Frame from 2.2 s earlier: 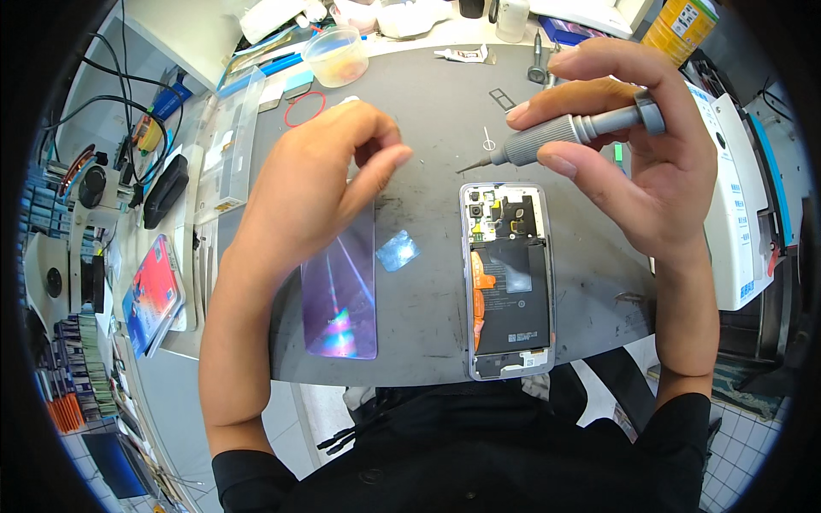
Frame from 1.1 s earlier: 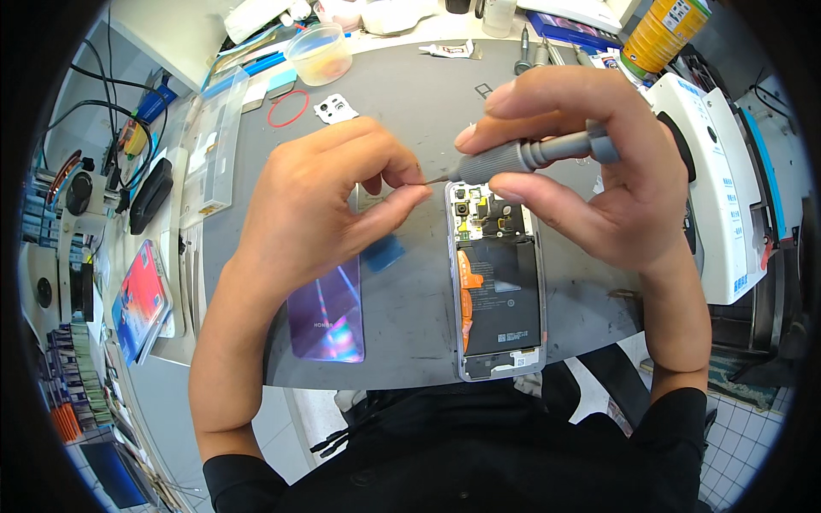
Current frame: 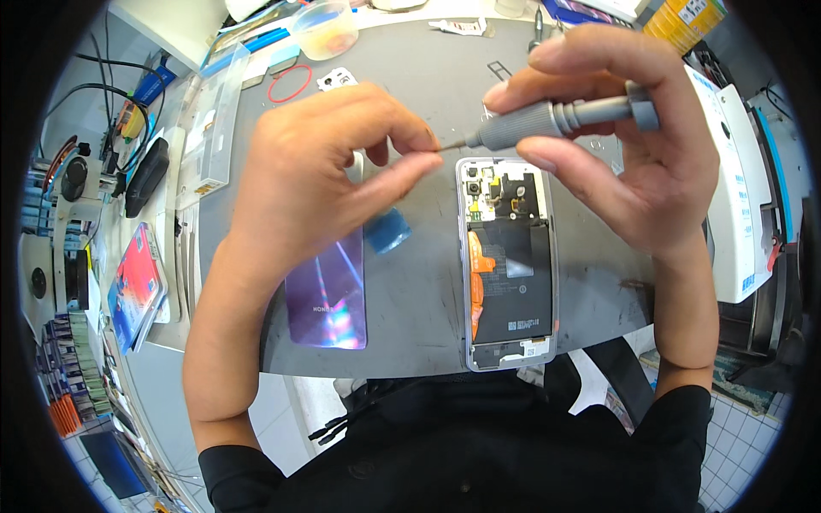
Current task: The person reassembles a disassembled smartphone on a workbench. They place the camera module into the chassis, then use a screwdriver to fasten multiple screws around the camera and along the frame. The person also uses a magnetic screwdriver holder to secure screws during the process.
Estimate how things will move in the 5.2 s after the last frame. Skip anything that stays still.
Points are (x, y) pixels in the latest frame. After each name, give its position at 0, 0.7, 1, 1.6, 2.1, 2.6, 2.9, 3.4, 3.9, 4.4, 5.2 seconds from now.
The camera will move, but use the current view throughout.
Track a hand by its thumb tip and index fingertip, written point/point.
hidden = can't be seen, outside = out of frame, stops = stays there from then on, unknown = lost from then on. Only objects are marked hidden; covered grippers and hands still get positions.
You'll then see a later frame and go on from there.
grey precision screwdriver: (544, 122) (532, 128) (510, 135) (503, 121) (494, 106) (489, 105) (587, 63) (582, 136) (575, 142) (594, 137) hidden
silver camera module cover: (336, 81) (336, 81) (336, 81) (336, 81) (336, 81) (356, 83) (353, 63) (497, 157) (496, 156) (533, 150) (479, 184)
left hand: (426, 162)/(414, 144) (358, 96)/(368, 74) (342, 83)/(354, 68) (294, 71)/(301, 55) (359, 94)/(345, 57) (350, 90)/(357, 64) (345, 65)/(354, 54) (444, 135)/(458, 132) (433, 138)/(454, 129) (350, 167)/(373, 157) (369, 192)/(395, 181)
right hand: (531, 145)/(543, 48) (524, 147)/(507, 87) (523, 154)/(470, 105) (498, 141)/(500, 84) (474, 127)/(482, 80) (467, 121)/(467, 76) (558, 32)/outside (507, 196)/(500, 111) (494, 190)/(489, 97) (540, 185)/(533, 111) (495, 221)/(473, 141)

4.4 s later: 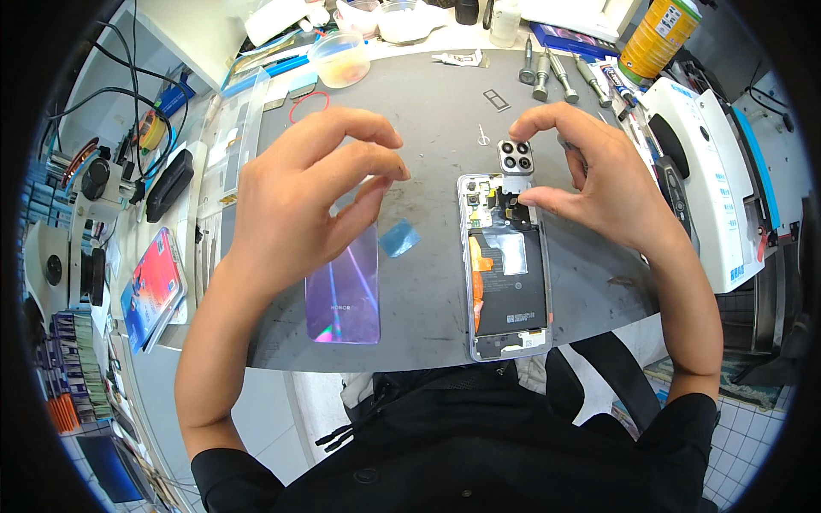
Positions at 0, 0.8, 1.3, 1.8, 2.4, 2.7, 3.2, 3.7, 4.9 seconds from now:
silver camera module cover: (516, 163) (475, 197) (466, 198) (470, 198) (483, 195) (486, 198) (480, 199) stops
left hand: (363, 182)/(384, 173) (379, 205)/(402, 194) (378, 206)/(401, 194) (380, 205)/(400, 196) (383, 208)/(403, 198) (384, 208)/(402, 197) (413, 231)/(450, 212) (417, 232)/(458, 202) (420, 234)/(464, 204)
right hand: (528, 196)/(518, 131) (489, 230)/(468, 160) (483, 229)/(463, 167) (487, 227)/(468, 166) (501, 228)/(489, 183) (505, 229)/(495, 186) (500, 231)/(488, 176) (508, 225)/(497, 168) (525, 216)/(500, 201)

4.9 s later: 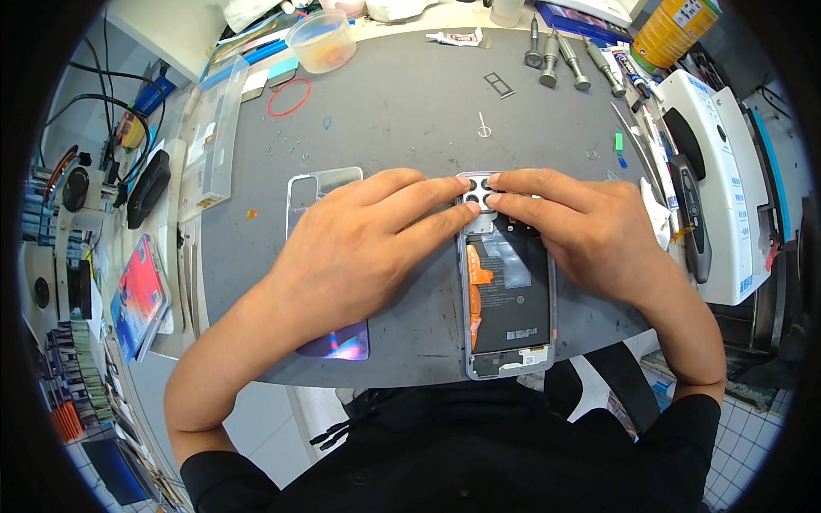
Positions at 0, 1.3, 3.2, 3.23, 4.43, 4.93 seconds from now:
grey precision screwdriver: hidden hidden (620, 221) (621, 222) (619, 226) (622, 179)
silver camera module cover: (478, 199) (448, 142) stops
opened smartphone chassis: (507, 277) (499, 257) (480, 222) stops
left hand: (412, 238)/(462, 205) (249, 169)/(260, 122) (401, 151)/(393, 150) (403, 151)/(393, 150) (414, 146)/(405, 133) (399, 122)/(389, 127)
right hand: (530, 218)/(503, 201) (534, 352)/(555, 298) (597, 236)/(596, 179) (597, 236)/(595, 179) (601, 237)/(595, 184) (608, 193)/(618, 104)

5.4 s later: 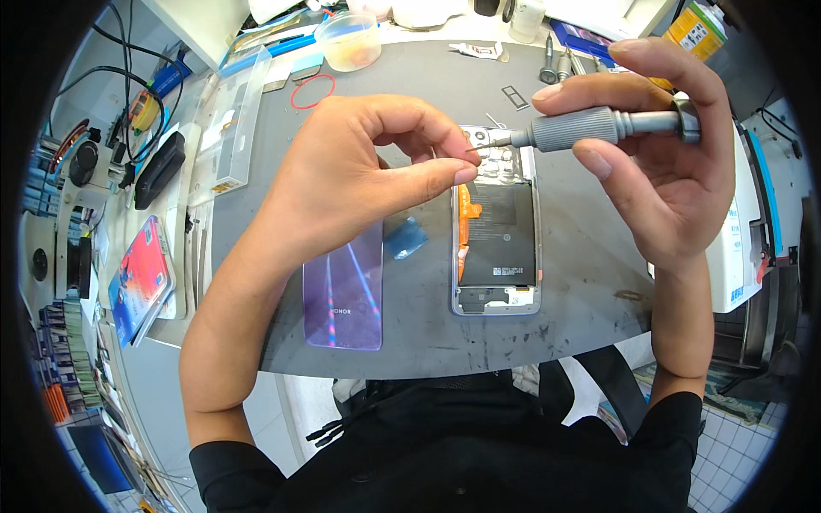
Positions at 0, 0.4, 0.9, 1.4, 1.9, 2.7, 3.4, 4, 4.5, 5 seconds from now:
grey precision screwdriver: (590, 127) (588, 127) (566, 145) (562, 138) (555, 141) (539, 137) (538, 130) (540, 125) (556, 98) (550, 119)
left hand: (468, 174)/(459, 163) (457, 158)/(456, 148) (456, 167)/(452, 155) (407, 112)/(395, 101) (400, 105)/(389, 100) (307, 110)/(319, 99) (311, 129)/(307, 132) (347, 104)/(327, 116) (420, 139)/(421, 137) (432, 161)/(430, 152)
right hand: (589, 148)/(614, 34) (587, 144)/(611, 34) (554, 163)/(558, 68) (560, 149)/(546, 76) (561, 153)/(534, 89) (536, 148)/(535, 104) (517, 153)/(520, 106) (506, 147)/(508, 104) (548, 116)/(551, 37) (535, 135)/(533, 55)

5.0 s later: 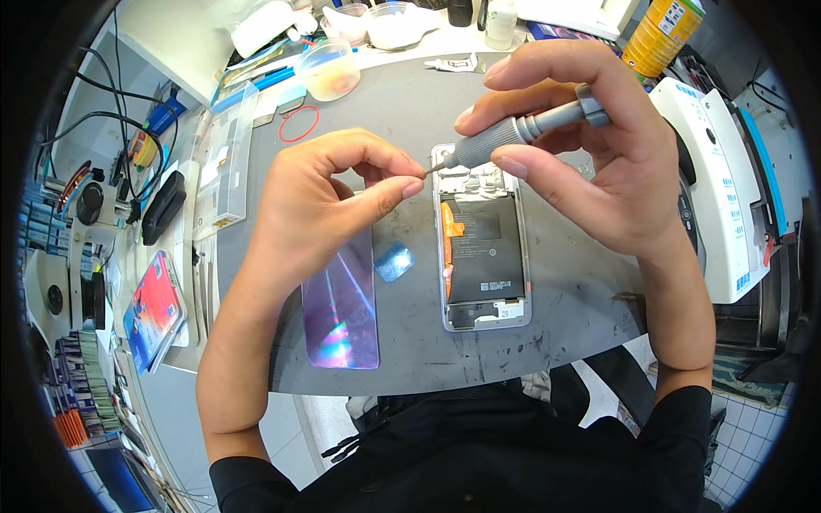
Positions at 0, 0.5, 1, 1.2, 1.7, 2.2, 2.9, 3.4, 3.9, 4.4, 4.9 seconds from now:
grey precision screwdriver: (513, 133) (497, 153) (521, 132) (518, 135) (505, 148) (468, 160) (481, 143) (498, 128) (525, 124) (533, 90) (530, 84)
left hand: (412, 185)/(409, 176) (419, 191)/(418, 174) (416, 193)/(447, 168) (422, 194)/(448, 169) (385, 196)/(449, 170) (399, 194)/(436, 175) (409, 189)/(452, 168) (269, 153)/(274, 139) (265, 143)/(261, 144) (321, 87)/(304, 98) (435, 139)/(424, 128)
right hand: (502, 151)/(486, 71) (487, 171)/(464, 102) (521, 143)/(493, 84) (518, 145)/(490, 90) (505, 164)/(475, 111) (489, 176)/(427, 148) (471, 165)/(461, 125) (482, 150)/(463, 95) (509, 146)/(490, 88) (515, 107)/(500, 43) (521, 97)/(515, 18)

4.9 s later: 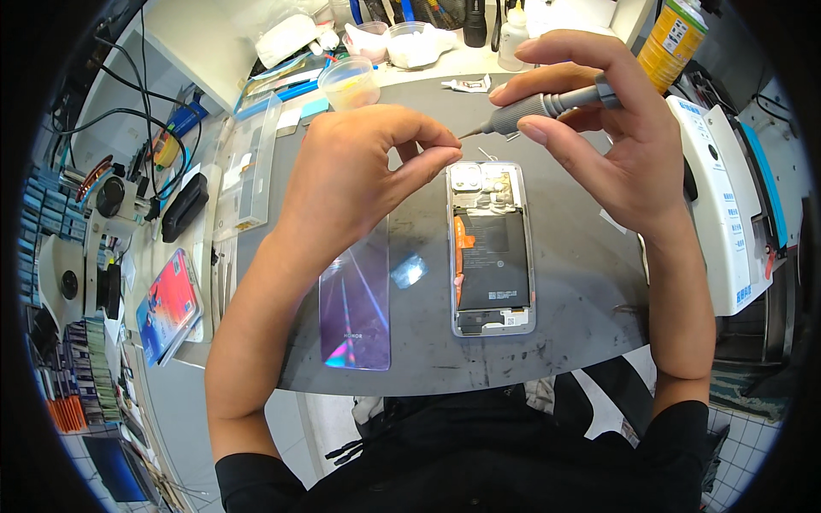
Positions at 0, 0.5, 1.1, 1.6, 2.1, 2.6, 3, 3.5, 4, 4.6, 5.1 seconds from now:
grey precision screwdriver: (536, 109) (530, 124) (508, 146) (495, 158) (475, 149) (478, 153) (491, 129) (515, 112) (496, 137) (486, 154) (495, 162)
left hand: (450, 158)/(440, 147) (452, 167)/(435, 157) (445, 178)/(434, 149) (356, 112)/(352, 101) (291, 142)/(297, 126) (299, 158)/(305, 152) (303, 146)/(300, 148) (364, 144)/(369, 138) (416, 174)/(408, 167) (423, 189)/(412, 174) (352, 130)/(351, 113)
right hand: (528, 121)/(524, 48) (517, 138)/(503, 63) (499, 162)/(477, 99) (494, 173)/(461, 124) (475, 173)/(466, 125) (476, 170)/(465, 137) (478, 149)/(462, 101) (504, 129)/(484, 56) (490, 150)/(467, 86) (480, 172)/(450, 120) (487, 176)/(455, 130)

